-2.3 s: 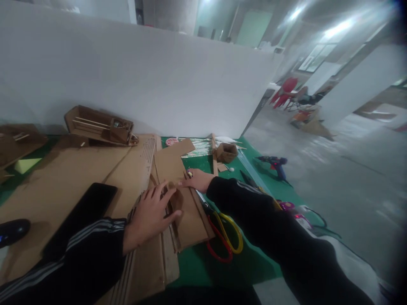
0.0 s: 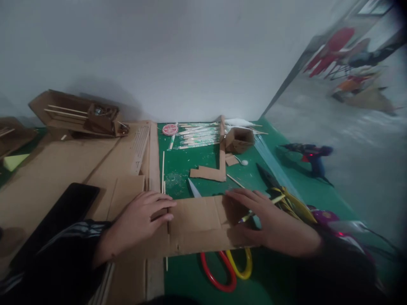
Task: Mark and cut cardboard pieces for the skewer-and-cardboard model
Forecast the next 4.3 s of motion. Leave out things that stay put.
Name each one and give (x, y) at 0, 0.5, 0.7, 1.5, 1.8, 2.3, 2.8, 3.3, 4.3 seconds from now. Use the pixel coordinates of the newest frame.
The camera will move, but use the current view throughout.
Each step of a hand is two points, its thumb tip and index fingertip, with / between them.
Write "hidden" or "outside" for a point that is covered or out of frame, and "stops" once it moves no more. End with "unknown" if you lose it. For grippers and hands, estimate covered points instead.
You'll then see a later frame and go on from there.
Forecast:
yellow pencil: (262, 208) (267, 212) (267, 213) (268, 214) (268, 214) (270, 213) (271, 214) (273, 218) (267, 271)
left hand: (170, 214)/(176, 204) (169, 214)/(178, 207) (170, 214)/(178, 208) (172, 216)/(177, 208) (172, 216)/(178, 209) (172, 216)/(180, 212) (178, 219)/(183, 220) stops
right hand: (235, 224)/(226, 193) (243, 225)/(229, 195) (245, 226)/(230, 195) (246, 226)/(230, 195) (246, 226)/(230, 195) (244, 226)/(230, 195) (244, 226)/(229, 195) (245, 228)/(231, 196) (222, 235)/(200, 262)

